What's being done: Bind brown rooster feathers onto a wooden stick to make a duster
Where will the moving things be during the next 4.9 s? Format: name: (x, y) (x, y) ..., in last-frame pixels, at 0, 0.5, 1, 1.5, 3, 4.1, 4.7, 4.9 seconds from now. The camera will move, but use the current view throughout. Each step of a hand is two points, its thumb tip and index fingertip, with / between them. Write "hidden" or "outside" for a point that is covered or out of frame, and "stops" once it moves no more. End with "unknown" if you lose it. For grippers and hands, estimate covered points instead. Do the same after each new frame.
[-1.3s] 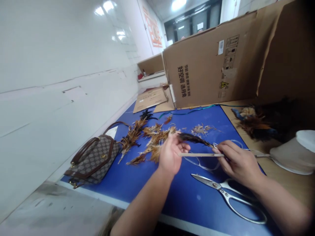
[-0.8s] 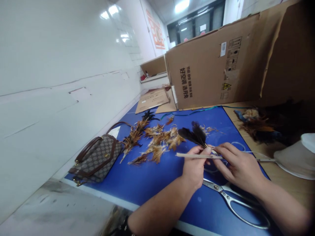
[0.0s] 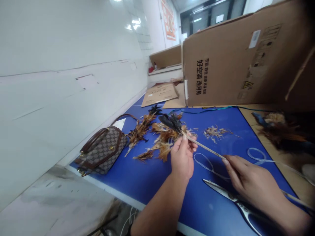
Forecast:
wooden stick: (227, 161) (235, 166) (229, 162) (232, 167) (191, 165) (187, 171) (203, 167) (210, 164)
black feather bunch: (172, 124) (176, 125) (172, 127) (178, 128) (154, 133) (151, 142) (160, 126) (165, 118)
slender brown feather tuft: hidden hidden hidden hidden hidden (168, 122) (174, 122) (174, 118)
left hand: (185, 136)/(189, 135) (192, 141)/(191, 139) (190, 142)/(189, 140) (187, 142)/(190, 140) (168, 143)/(172, 144) (163, 149)/(166, 149) (176, 136)/(181, 138) (182, 130)/(186, 132)
right hand: (224, 163)/(221, 159) (228, 165)/(224, 161) (228, 166)/(224, 160) (233, 167)/(226, 161) (192, 136)/(193, 136) (170, 127)/(175, 131) (177, 130)/(182, 133) (180, 124)/(184, 128)

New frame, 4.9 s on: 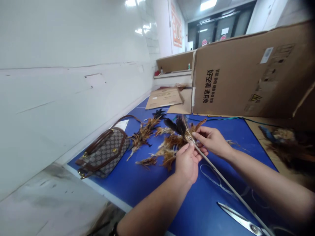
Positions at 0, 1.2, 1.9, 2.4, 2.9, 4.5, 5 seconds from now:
wooden stick: (225, 182) (235, 229) (221, 199) (229, 208) (241, 217) (236, 203) (236, 200)
black feather bunch: (178, 126) (180, 137) (181, 140) (193, 143) (206, 150) (220, 156) (220, 154)
slender brown feather tuft: (187, 127) (189, 145) (190, 146) (203, 151) (217, 155) (218, 149) (219, 148)
metal scissors: (248, 224) (256, 221) (286, 222) (313, 223) stops
short strip of tan feathers: (164, 131) (164, 131) (164, 131) (164, 131) (164, 131) (168, 130) (174, 141)
left hand: (194, 141)/(198, 143) (192, 156)/(196, 154) (195, 156)/(197, 157) (207, 164)/(211, 165) (221, 173)/(228, 182) (170, 132)/(170, 128) (177, 137)/(173, 139)
right hand: (193, 134)/(195, 138) (270, 228)/(256, 225) unknown

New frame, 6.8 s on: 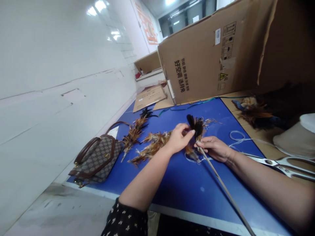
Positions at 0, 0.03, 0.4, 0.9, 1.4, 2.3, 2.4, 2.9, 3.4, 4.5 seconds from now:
wooden stick: (223, 185) (224, 186) (225, 188) (227, 195) (221, 188) (219, 192) (217, 193) (219, 194) (218, 194) (211, 181)
black feather bunch: (196, 126) (196, 126) (197, 124) (196, 125) (186, 126) (184, 127) (182, 125) (183, 126) (183, 127) (168, 125)
left hand: (192, 132)/(190, 132) (190, 130)/(188, 128) (188, 142)/(187, 141) (200, 145)/(200, 148) (198, 143)/(201, 143) (196, 144)/(200, 148) (195, 143)/(198, 146) (198, 145)/(202, 148) (196, 145)/(200, 148) (182, 139)/(184, 137)
right hand: (198, 144)/(198, 148) (198, 144)/(197, 147) (198, 141)/(196, 144) (196, 142)/(194, 143) (195, 141)/(195, 145) (194, 142)/(195, 149) (196, 141)/(196, 149) (197, 139)/(197, 142) (197, 142)/(197, 144) (188, 152)/(194, 162)

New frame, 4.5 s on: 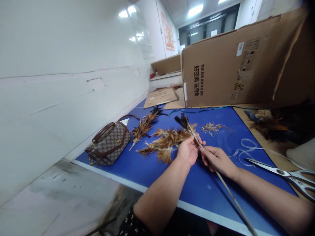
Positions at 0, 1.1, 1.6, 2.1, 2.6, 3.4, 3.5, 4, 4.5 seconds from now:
wooden stick: (221, 179) (222, 181) (222, 188) (211, 182) (208, 179) (207, 179) (207, 179) (205, 183) (195, 182)
black feather bunch: (183, 121) (185, 121) (174, 121) (168, 117) (180, 116) (180, 118) (180, 118) (181, 117) (169, 108)
slender brown feather tuft: (190, 128) (193, 129) (184, 124) (176, 118) hidden hidden hidden hidden hidden
reddish-brown feather tuft: hidden hidden hidden (199, 150) (191, 120) (189, 119) (188, 119) (187, 118) (175, 109)
left hand: (194, 137)/(197, 135) (198, 136)/(201, 137) (190, 132)/(192, 135) (183, 128)/(185, 132) (193, 132)/(194, 136) (195, 132)/(197, 137) (195, 132)/(197, 138) (196, 132)/(197, 140) (185, 122)/(186, 127)
right hand: (201, 148)/(205, 160) (201, 147)/(205, 159) (208, 142)/(210, 150) (202, 153)/(202, 154) (195, 127)/(201, 134) (191, 127)/(195, 131) (190, 127)/(194, 131) (188, 129)/(192, 133) (204, 150)/(203, 149)

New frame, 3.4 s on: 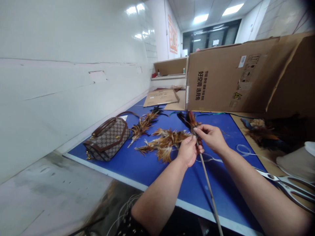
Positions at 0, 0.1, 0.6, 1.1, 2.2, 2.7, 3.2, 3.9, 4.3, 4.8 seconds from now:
wooden stick: (207, 180) (207, 180) (205, 183) (196, 181) (157, 218) (147, 227) (150, 219) (180, 165) (175, 154) (185, 155)
black feather bunch: (185, 119) (184, 119) (186, 119) (175, 109) (176, 146) (164, 146) (168, 138) (201, 103) (204, 104) (204, 107)
reddish-brown feather tuft: (192, 121) (192, 121) (191, 120) (181, 111) (182, 154) (172, 153) (175, 144) (206, 107) (208, 108) (209, 110)
translucent white ribbon: (219, 160) (219, 160) (219, 160) (219, 160) (209, 173) (198, 176) (198, 172) (221, 141) (218, 133) (223, 130)
left hand: (198, 134)/(199, 140) (198, 134)/(199, 140) (199, 134)/(198, 142) (190, 124)/(189, 129) (178, 175)/(177, 181) (167, 178)/(167, 184) (171, 167)/(174, 173) (206, 126)/(202, 133) (203, 125)/(199, 131) (205, 126)/(205, 133)
right hand: (194, 129)/(197, 133) (194, 129)/(196, 133) (191, 131)/(194, 135) (205, 152)/(203, 151) (209, 156)/(209, 160) (198, 178)/(200, 173) (200, 166)/(201, 170) (222, 125)/(221, 130) (219, 123)/(219, 128) (218, 123)/(219, 122)

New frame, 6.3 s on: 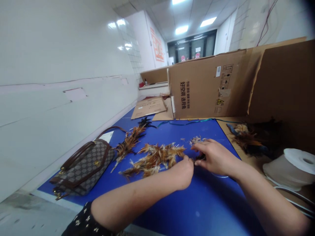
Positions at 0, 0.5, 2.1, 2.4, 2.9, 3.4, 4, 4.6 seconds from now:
wooden stick: hidden hidden hidden hidden (165, 187) (181, 193) (171, 184) (160, 180)
black feather bunch: (200, 157) (201, 153) hidden (197, 134) (196, 116) (215, 128) (179, 114) (167, 110)
reddish-brown feather tuft: hidden hidden hidden (203, 142) (200, 123) (219, 137) (185, 119) (173, 116)
translucent white ribbon: (221, 176) (219, 172) (201, 153) (196, 156) (191, 141) (203, 145) (191, 145) (194, 140)
left hand: (191, 175)/(190, 177) (184, 174)/(181, 181) unknown
right hand: (199, 162)/(191, 151) (202, 162)/(195, 137) (197, 162)/(194, 141) (193, 158)/(192, 142) (196, 150)/(196, 139) (200, 150)/(189, 146) (198, 141)/(191, 142) (206, 137)/(208, 145)

